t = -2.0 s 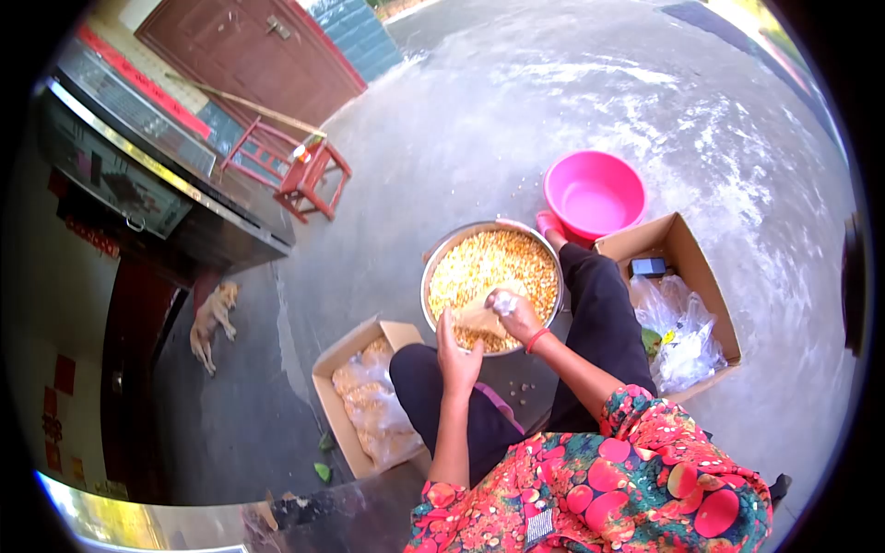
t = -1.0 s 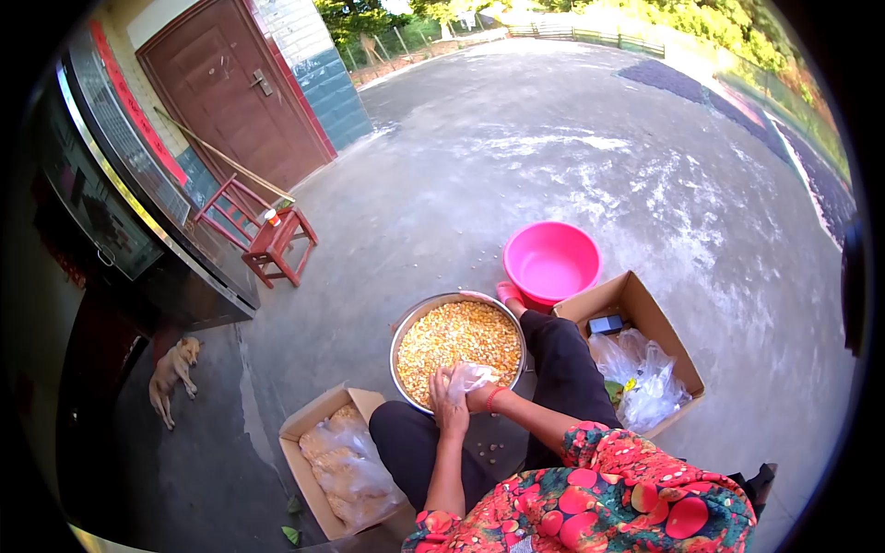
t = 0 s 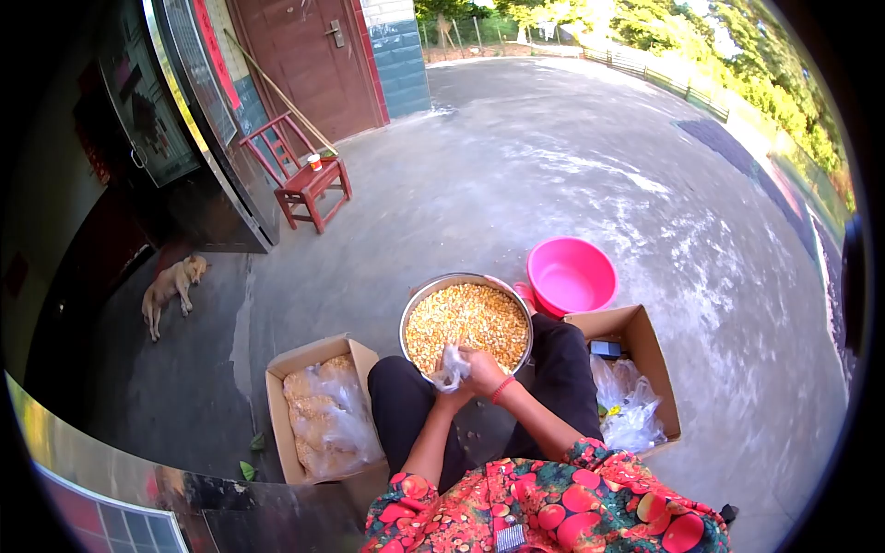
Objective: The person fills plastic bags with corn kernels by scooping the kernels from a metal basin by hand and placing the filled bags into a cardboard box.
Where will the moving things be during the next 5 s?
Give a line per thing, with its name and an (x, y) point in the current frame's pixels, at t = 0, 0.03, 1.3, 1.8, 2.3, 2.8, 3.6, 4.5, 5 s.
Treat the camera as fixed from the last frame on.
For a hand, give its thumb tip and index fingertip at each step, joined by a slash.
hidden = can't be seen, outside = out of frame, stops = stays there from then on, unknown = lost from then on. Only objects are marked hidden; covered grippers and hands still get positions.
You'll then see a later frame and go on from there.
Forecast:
clear plastic bag filled with corn: (451, 372) (448, 375) (290, 410) (327, 433) stops
left hand: (481, 374)/(462, 344) (480, 373)/(463, 344) (278, 413)/(276, 406) (340, 443)/(333, 435) (374, 456)/(372, 443) (374, 447)/(373, 426) (364, 462)/(364, 463) (361, 458)/(357, 454) (404, 353)/(404, 342)
right hand: (455, 367)/(449, 359) (455, 368)/(449, 361) (488, 371)/(483, 370) (502, 386)/(497, 386) (501, 395)/(496, 394) (497, 397)/(493, 394) (493, 406)/(489, 404) (492, 406)/(487, 404) (499, 391)/(493, 389)

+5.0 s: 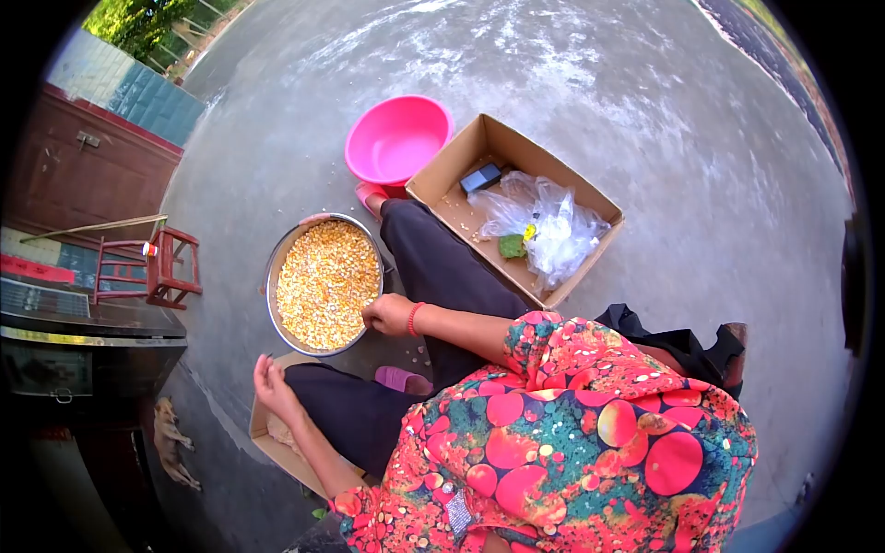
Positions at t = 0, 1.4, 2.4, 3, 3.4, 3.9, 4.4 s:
clear plastic bag with yellow smiley: (552, 235) (544, 218) (534, 227) (476, 137) (297, 302) (325, 343) (295, 349)
left hand: (271, 366)/(266, 357) (414, 353)/(417, 349) (412, 354)/(413, 348) (388, 327)/(386, 315) (324, 327)/(332, 306) (336, 350)/(340, 335) (301, 373)/(309, 349)
right hand: (375, 323)/(370, 325) (550, 259)/(546, 246) (542, 223)/(543, 223) (485, 130)/(486, 134) (370, 343)/(364, 335) (363, 302)/(335, 266) (356, 284)/(349, 279)

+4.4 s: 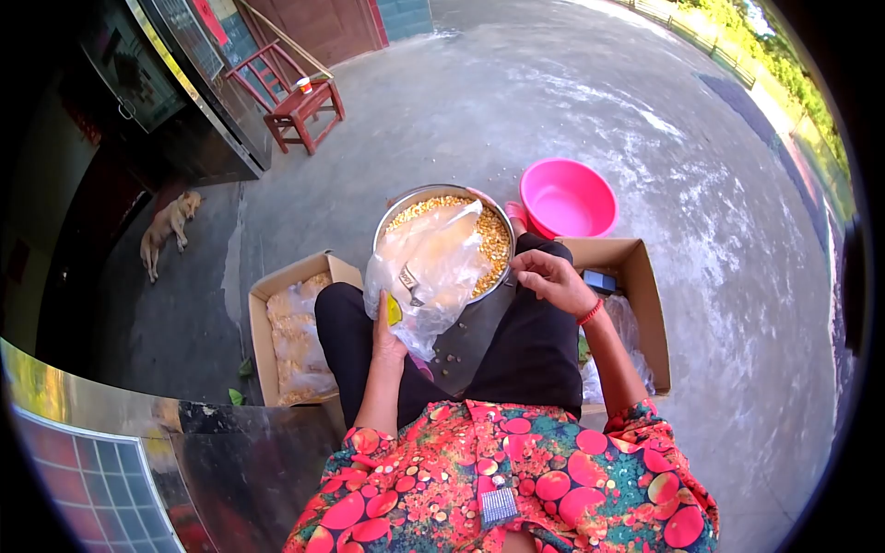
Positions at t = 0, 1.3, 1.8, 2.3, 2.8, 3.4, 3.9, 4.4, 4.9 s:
clear plastic bag with yellow smiley: (426, 274) (465, 306) (488, 291) (490, 282) (479, 289) (473, 282) (469, 284) (490, 256) (486, 251)
left hand: (383, 291)/(403, 281) (415, 302)/(415, 287) (438, 315)/(445, 301) (435, 310)/(439, 301) (426, 321)/(429, 311) (418, 308)/(417, 309) (412, 308)/(414, 312) (408, 306)/(396, 302) (480, 317)/(460, 283)
right hand: (522, 276)/(515, 268) (505, 329)/(488, 312) (530, 252)/(515, 256) (533, 250)/(519, 248) (520, 277)/(510, 274) (515, 278)/(512, 283) (509, 283)/(508, 291) (529, 266)/(521, 261) (482, 284)/(465, 285)

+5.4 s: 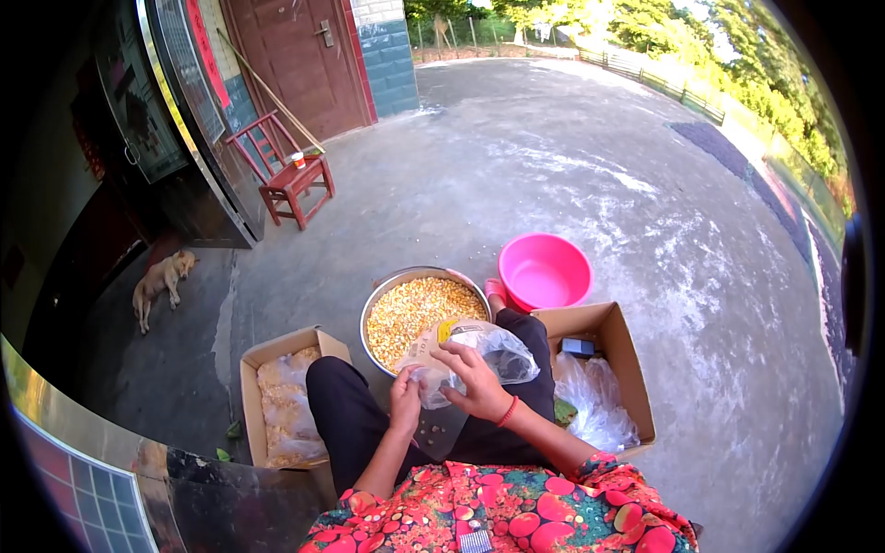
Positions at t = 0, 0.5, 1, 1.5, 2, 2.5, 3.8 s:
clear plastic bag with yellow smiley: (463, 357) (456, 368) (462, 369) (464, 368) (448, 367) (448, 366) (426, 338)
left hand: (416, 376)/(424, 368) (427, 387)/(415, 365) (442, 393)/(441, 369) (447, 391)/(442, 374) (399, 370)/(408, 363) (421, 376)/(429, 374) (398, 332)/(407, 324)
right hand: (445, 388)/(437, 356) (470, 367)/(474, 365) (473, 363)/(472, 362) (464, 375)/(465, 372) (457, 415)/(462, 409) (463, 361)/(471, 326) (450, 306)/(439, 296)

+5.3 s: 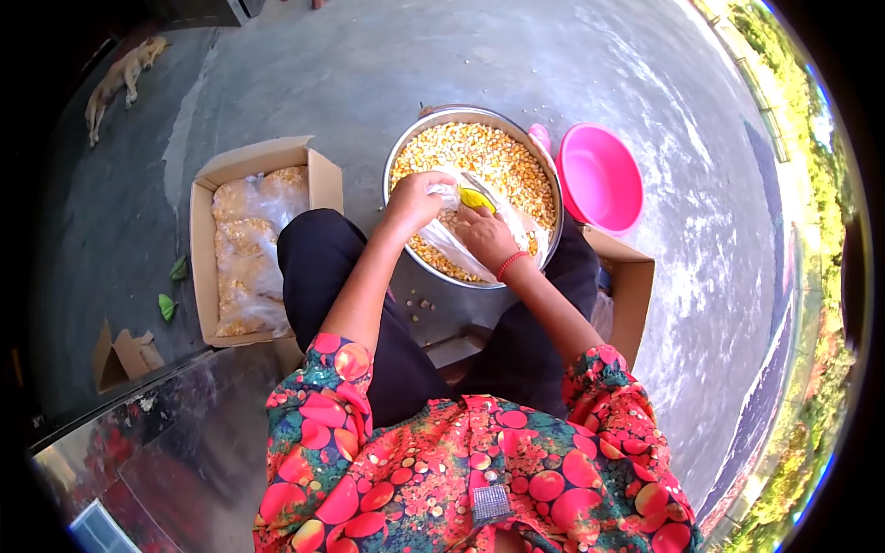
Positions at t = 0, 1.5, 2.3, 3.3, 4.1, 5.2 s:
clear plastic bag with yellow smiley: (470, 225) (477, 233) stops
left hand: (434, 195)/(451, 184) (443, 203)/(447, 189) (439, 203)/(448, 179) (444, 223)/(459, 223) (439, 213)/(448, 190) (446, 217)/(456, 190)
right hand: (466, 237)/(461, 235) (485, 175)/(485, 170) (467, 228)/(457, 215) (506, 172)/(502, 166) (496, 147)/(492, 154) (495, 221)/(493, 210)

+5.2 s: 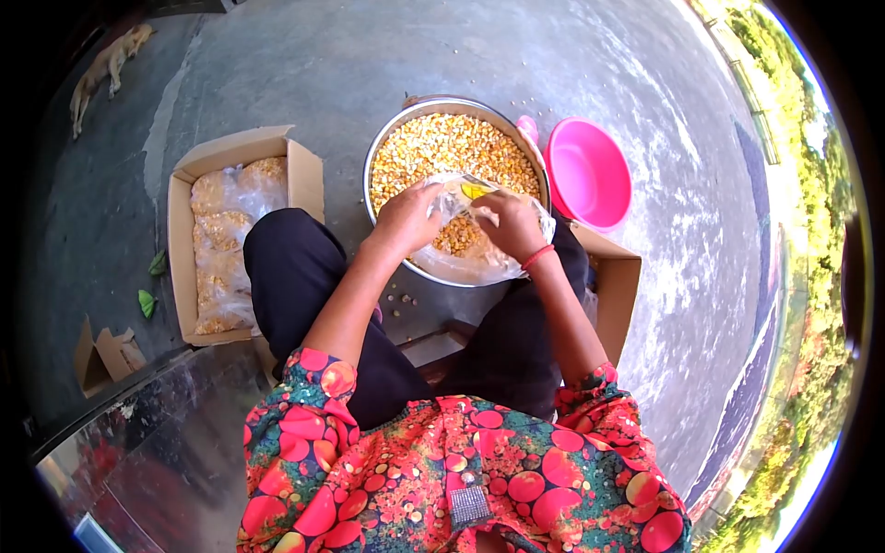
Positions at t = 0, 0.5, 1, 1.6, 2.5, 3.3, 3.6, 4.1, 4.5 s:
left hand: (429, 213)/(440, 185) (425, 235)/(454, 226) (433, 223)/(449, 210) (420, 190)/(437, 169) (440, 226)/(447, 216) (436, 222)/(447, 215) (426, 197)/(444, 180) (423, 192)/(441, 175) (418, 188)/(437, 173)
right hand: (480, 218)/(479, 206) (482, 175)/(488, 155) (487, 151)/(479, 156) (464, 223)/(453, 210) (429, 156)/(425, 136) (457, 141)/(456, 150) (492, 138)/(481, 151) (496, 167)/(489, 162) (502, 190)/(493, 168)

